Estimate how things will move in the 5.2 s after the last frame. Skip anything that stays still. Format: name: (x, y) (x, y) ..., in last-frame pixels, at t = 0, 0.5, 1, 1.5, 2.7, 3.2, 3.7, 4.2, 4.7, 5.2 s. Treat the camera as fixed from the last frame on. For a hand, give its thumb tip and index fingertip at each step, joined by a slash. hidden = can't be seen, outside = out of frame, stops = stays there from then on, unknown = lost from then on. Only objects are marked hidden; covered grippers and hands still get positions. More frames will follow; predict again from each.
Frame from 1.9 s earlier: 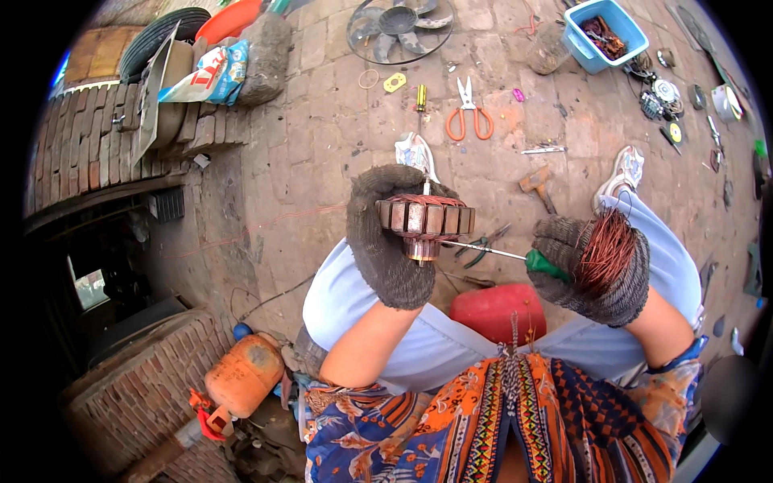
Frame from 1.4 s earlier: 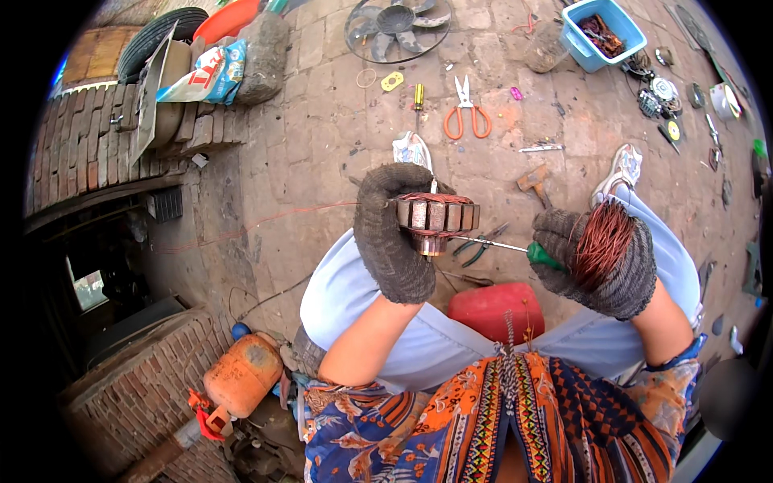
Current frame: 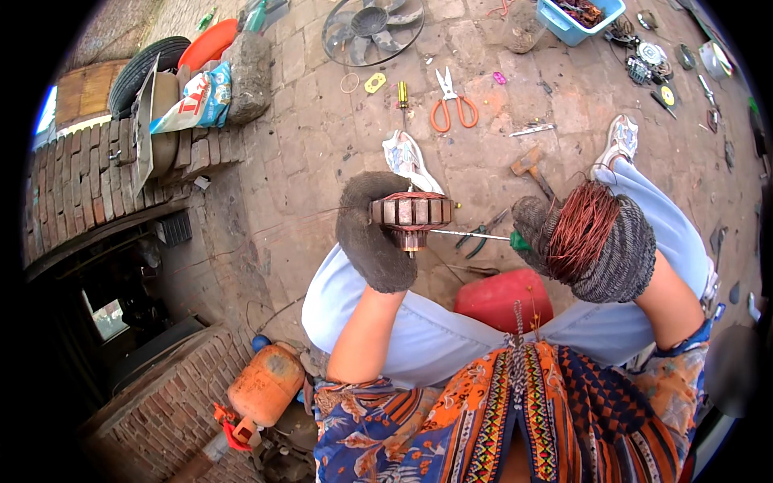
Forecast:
motor armature with copper windings: (412, 214) (404, 226) (392, 216) (401, 216) (424, 229) (422, 229) (442, 229) (428, 230) (385, 246) (415, 245)
green-handled screwdriver: (502, 239) (493, 251) (490, 256) (491, 256) (512, 266) (499, 268) (502, 270) (508, 274) (506, 293) (509, 286)
coil of copper wire: (581, 232) (565, 238) (565, 242) (570, 246) (545, 240) (529, 245) (528, 243) (540, 248) (544, 265) (545, 260)
left hand: (380, 205)/(392, 186) (356, 217)/(368, 192) (315, 222)/(344, 183) (310, 221)/(341, 179) (389, 230)/(400, 199) (384, 226)/(409, 204) (404, 214)/(421, 195) (350, 225)/(380, 195) (322, 238)/(335, 210) (355, 232)/(384, 201)
right hand: (531, 265)/(511, 231) (519, 269)/(503, 238) (516, 287)/(504, 253) (517, 281)/(509, 247) (537, 283)/(535, 295) (535, 292)/(499, 273) (532, 292)/(504, 271) (536, 308)/(515, 296) (521, 292)/(535, 330) (547, 326)/(507, 294)

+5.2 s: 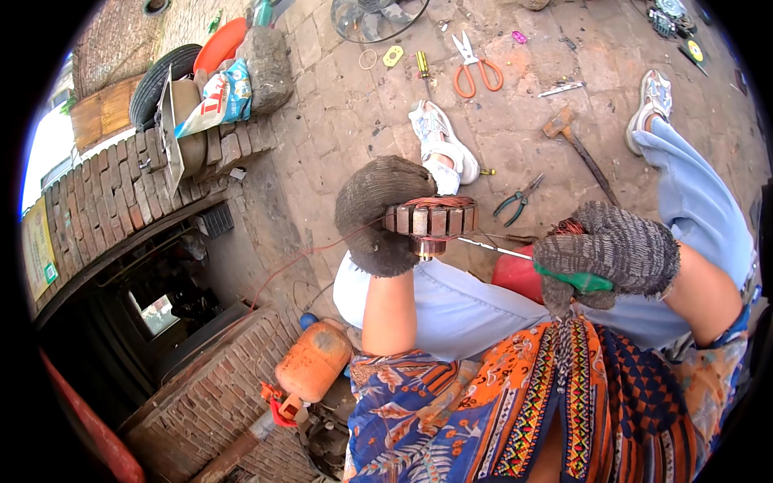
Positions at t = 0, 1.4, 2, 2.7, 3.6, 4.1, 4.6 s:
motor armature with copper windings: (431, 220) (452, 175) (456, 190) (467, 193) (464, 187) (471, 181) (459, 181)
green-handled screwdriver: (530, 258) (541, 221) (544, 231) (551, 229) (546, 221) (532, 221) (530, 226)
coil of copper wire: (568, 228) (578, 197) (580, 204) (585, 203) (580, 194) (568, 205) (560, 205)
left hand: (368, 212)/(394, 177) (386, 171)/(426, 144) (395, 179)/(431, 162) (424, 192)/(449, 169) (424, 179)/(445, 160) (448, 172)/(457, 158) (427, 168)/(441, 154)
right hand: (573, 303)/(528, 267) (581, 256)/(543, 235) (584, 263)/(544, 239) (573, 244)/(562, 258) (558, 225)/(575, 262) (546, 232)/(560, 260) (542, 233)/(547, 254)

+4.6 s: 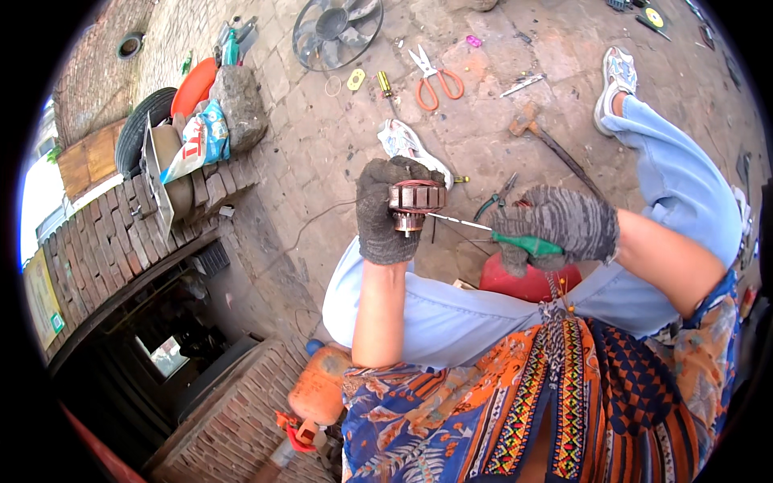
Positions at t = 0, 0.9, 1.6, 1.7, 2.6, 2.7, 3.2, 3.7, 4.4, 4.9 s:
motor armature with copper windings: (415, 198) (413, 195) (396, 176) (395, 161) (372, 146) (368, 150) (367, 143) (369, 157) (374, 150) (385, 164)
green-handled screwdriver: (492, 231) (488, 232) (480, 208) (479, 194) (462, 178) (462, 189) (459, 186) (465, 200) (461, 191) (464, 202)
coil of copper wire: (521, 205) (514, 213) (508, 186) (511, 175) (501, 157) (501, 167) (499, 170) (515, 175) (514, 174) (513, 183)
left hand: (381, 190)/(396, 174) (360, 187)/(391, 172) (321, 173)/(370, 160) (324, 172)/(376, 141) (325, 176)/(369, 103) (326, 190)/(366, 111) (323, 162)/(352, 112) (340, 198)/(364, 122) (379, 181)/(360, 132) (401, 187)/(373, 145)
right hand: (503, 237)/(515, 255) (497, 262)/(518, 239) (488, 236)/(511, 214) (488, 224)/(516, 201) (466, 210)/(490, 193) (457, 221)/(488, 204) (451, 211)/(498, 203) (473, 231)/(513, 224) (475, 213)/(512, 223) (477, 220)/(514, 233)

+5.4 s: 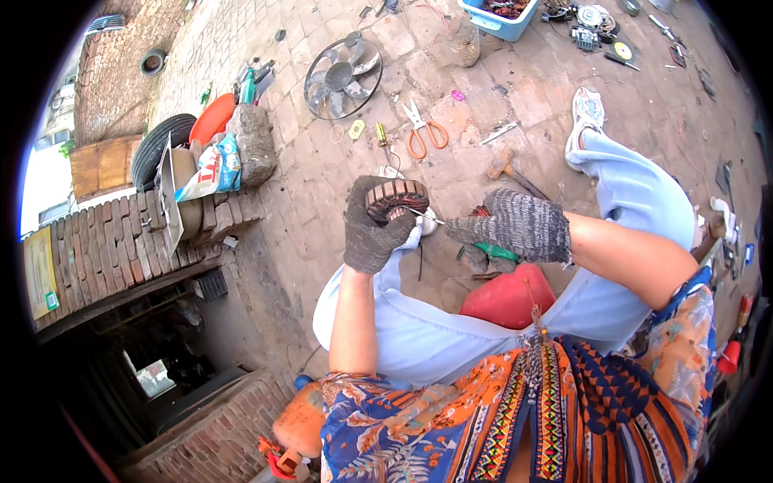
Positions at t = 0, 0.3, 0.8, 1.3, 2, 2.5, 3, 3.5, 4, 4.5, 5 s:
motor armature with copper windings: (396, 199) (408, 208) (387, 199) (385, 192) (367, 202) (355, 198) (367, 191) (372, 193) (379, 201) (379, 210) (366, 203)
green-handled screwdriver: (444, 223) (448, 226) (462, 196) (456, 182) (453, 193) (458, 230) (459, 206) (462, 200) (462, 202) stops
coil of copper wire: (481, 213) (482, 213) (488, 182) (491, 166) (494, 173) (491, 200) (506, 179) (501, 174) (495, 168) (507, 165) (507, 166)
left hand: (414, 217)/(396, 187) (425, 221)/(418, 198) (351, 203)/(385, 174) (375, 212)/(382, 166) (336, 228)/(365, 177) (340, 232)/(353, 175) (384, 214)/(367, 174) (398, 212)/(364, 181) (400, 228)/(373, 186) (402, 242)/(370, 189) (391, 233)/(358, 187)
right hand: (455, 237)/(460, 247) (468, 250)/(458, 248) (459, 212)/(504, 204) (461, 202)/(487, 191) (458, 221)/(474, 204) (471, 253)/(492, 232) (471, 224)/(492, 199) (479, 213)/(497, 197) (476, 213)/(492, 188) (499, 205)/(490, 178) (493, 213)/(500, 187)

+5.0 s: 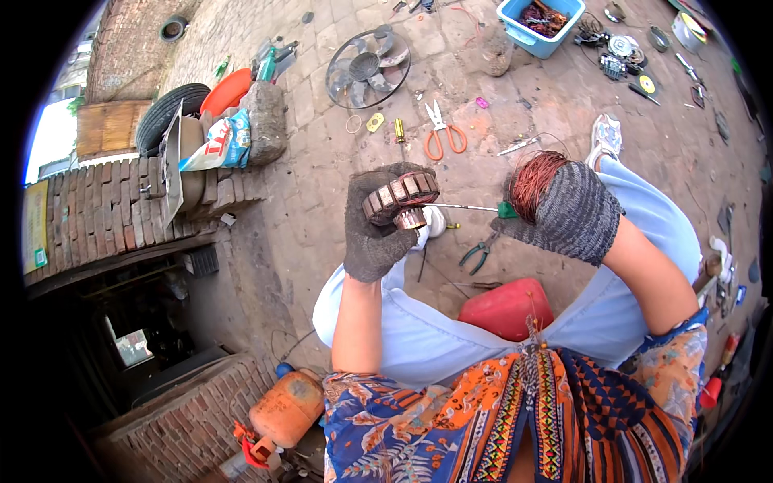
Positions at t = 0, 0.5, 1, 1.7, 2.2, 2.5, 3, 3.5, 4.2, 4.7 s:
motor armature with copper windings: (401, 198) (409, 198) (427, 205) (424, 206) (424, 205) (408, 207) (398, 223) (394, 230) (418, 219) (422, 216)
green-handled screwdriver: (494, 210) (497, 212) (498, 215) (499, 216) (502, 218) (495, 234) (496, 248) (497, 264) (493, 249) (486, 243)
coil of copper wire: (535, 182) (536, 186) (531, 188) (535, 190) (535, 191) (527, 212) (528, 221) (521, 236) (518, 223) (515, 220)
left hand: (423, 232)/(394, 181) (432, 229)/(410, 183) (440, 227)/(425, 194) (438, 231)/(424, 188) (440, 232)/(422, 188) (431, 243)/(403, 190) (364, 221)/(386, 208) (380, 252)/(386, 209) (433, 241)/(421, 202) (438, 238)/(425, 204)
right hand: (516, 225)/(525, 201) (522, 226)/(523, 199) (521, 226)/(524, 208) (517, 226)/(525, 205) (518, 231)/(535, 213) (514, 248)/(528, 241) (513, 255)/(527, 262) (515, 271)/(527, 289) (500, 256)/(516, 278) (494, 248)/(514, 264)

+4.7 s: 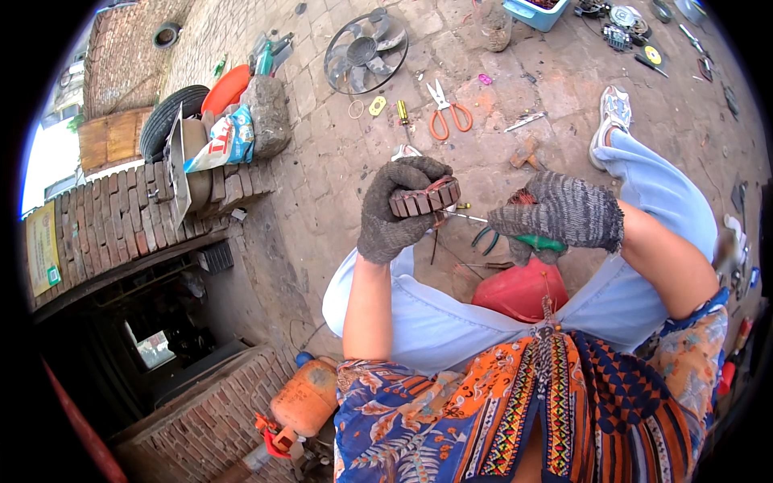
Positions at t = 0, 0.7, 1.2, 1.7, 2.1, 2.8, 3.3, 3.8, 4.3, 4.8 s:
motor armature with copper windings: (425, 198) (402, 197) (406, 201) (402, 201) (402, 202) (399, 184) (407, 168) (404, 168) (399, 166) (400, 174)
green-handled screwdriver: (493, 223) (487, 227) (492, 228) (490, 228) (481, 233) (475, 220) (485, 205) (485, 200) (478, 202) (488, 210)
coil of copper wire: (522, 198) (518, 202) (519, 200) (516, 201) (510, 210) (508, 203) (515, 184) stops
left hand: (443, 220)/(427, 185) (387, 216)/(390, 183) (395, 224)/(395, 184) (385, 224)/(390, 185) (379, 227)/(389, 174) (375, 207)/(391, 153) (385, 185)/(407, 152) (382, 190)/(401, 152) (380, 183)/(399, 152) (385, 198)/(394, 157)
right hand: (501, 228)/(524, 245) (501, 234)/(519, 258) (504, 237)/(521, 259) (503, 236)/(521, 255) (504, 247)/(512, 254) (488, 234)/(508, 238) (507, 223)/(472, 212) (497, 209)/(516, 232) (493, 215)/(496, 219) (500, 216)/(520, 231)

